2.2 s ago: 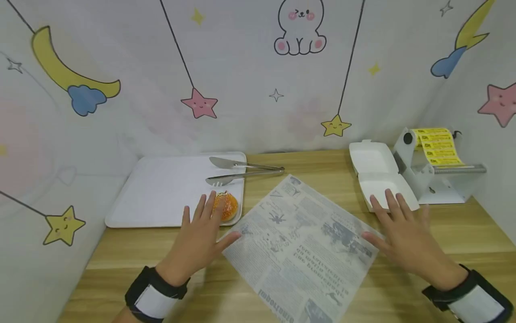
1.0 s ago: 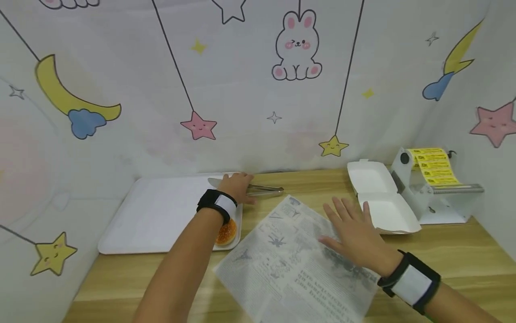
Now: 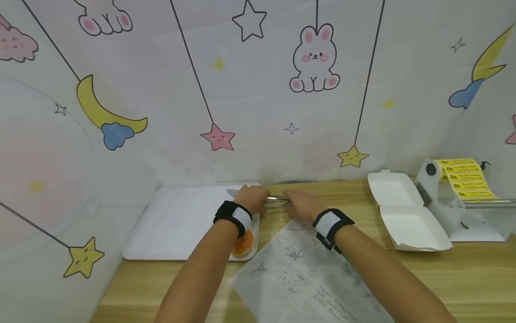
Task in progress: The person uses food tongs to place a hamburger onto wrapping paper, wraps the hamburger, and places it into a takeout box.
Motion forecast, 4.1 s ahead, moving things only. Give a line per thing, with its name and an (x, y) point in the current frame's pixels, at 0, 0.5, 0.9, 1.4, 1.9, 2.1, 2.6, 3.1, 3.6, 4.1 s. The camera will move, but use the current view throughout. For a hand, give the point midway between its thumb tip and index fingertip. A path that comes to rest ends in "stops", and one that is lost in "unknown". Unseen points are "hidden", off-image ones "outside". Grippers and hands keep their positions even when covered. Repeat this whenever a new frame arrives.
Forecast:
metal food tongs: (268, 200) (270, 201) (280, 224) (281, 260) (264, 248) (261, 242) (266, 242) (268, 239) (328, 248) (362, 280)
sesame bun hamburger: (243, 243) (243, 243) (243, 243) (243, 243) (243, 243) (243, 243) (237, 235) (239, 232) (290, 235) (321, 264)
left hand: (261, 206) (264, 204) (272, 227) (275, 259) (222, 269) (198, 286) (198, 293) (204, 292) (222, 289) (227, 287)
right hand: (279, 199) (280, 205) (288, 227) (289, 260) (280, 255) (281, 250) (283, 251) (287, 249) (351, 264) (388, 297)

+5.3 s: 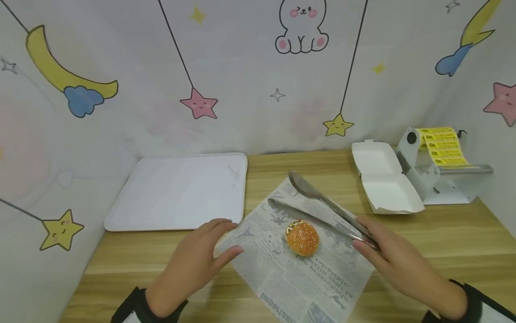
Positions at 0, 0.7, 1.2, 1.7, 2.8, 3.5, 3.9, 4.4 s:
metal food tongs: (324, 212) (279, 177) (274, 183) (234, 170) (205, 188) stops
left hand: (237, 235) (272, 182) (269, 171) (230, 157) (202, 179) (259, 176) (286, 184) (285, 187)
right hand: (343, 231) (296, 196) (285, 210) (300, 207) (321, 210) (350, 243) (346, 252) (346, 252)

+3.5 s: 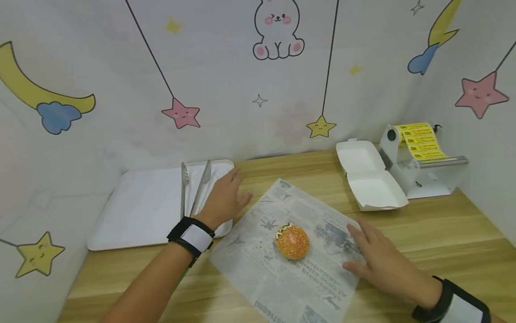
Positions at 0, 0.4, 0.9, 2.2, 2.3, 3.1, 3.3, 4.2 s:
newsprint wrapping paper: (288, 260) (288, 260) (288, 260) (296, 266) (297, 265) (299, 265) stops
left hand: (246, 182) (273, 188) (273, 191) (286, 245) (285, 252) (293, 248) (292, 251) (289, 254)
right hand: (339, 243) (336, 252) (336, 252) (340, 252) (340, 252) (342, 252) (342, 253) (321, 281)

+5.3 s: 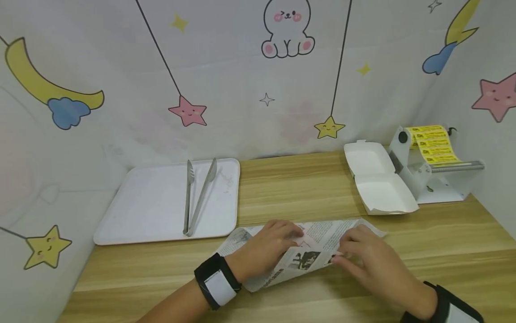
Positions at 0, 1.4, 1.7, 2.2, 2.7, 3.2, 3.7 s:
left hand: (293, 247) (295, 218) (290, 217) (288, 226) (291, 227) (298, 242) (299, 242)
right hand: (328, 258) (323, 238) (319, 232) (313, 235) (308, 243) stops

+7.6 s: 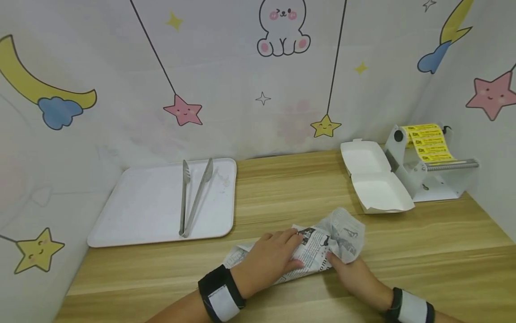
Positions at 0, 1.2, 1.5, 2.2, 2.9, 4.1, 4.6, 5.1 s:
newsprint wrapping paper: (310, 251) (295, 258) (293, 258) (298, 257) (297, 257) (286, 256) (291, 254) (300, 252)
left hand: (297, 248) (285, 243) (287, 254) (287, 247) (283, 245) (241, 236) (256, 238) (284, 234)
right hand: (323, 244) (304, 243) (303, 242) (300, 246) stops

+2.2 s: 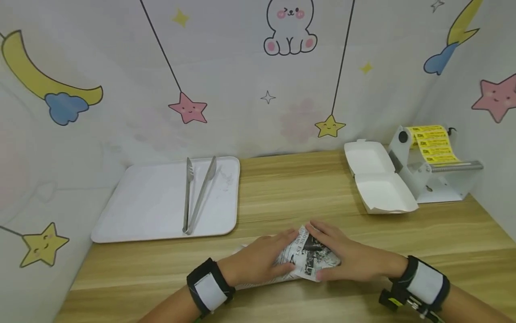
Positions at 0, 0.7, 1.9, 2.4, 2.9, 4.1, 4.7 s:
newsprint wrapping paper: (302, 256) (300, 256) (290, 255) (295, 252) (304, 251) (314, 252) (311, 252)
left hand: (291, 246) (287, 244) (246, 234) (260, 236) (288, 233) (305, 244) (305, 244)

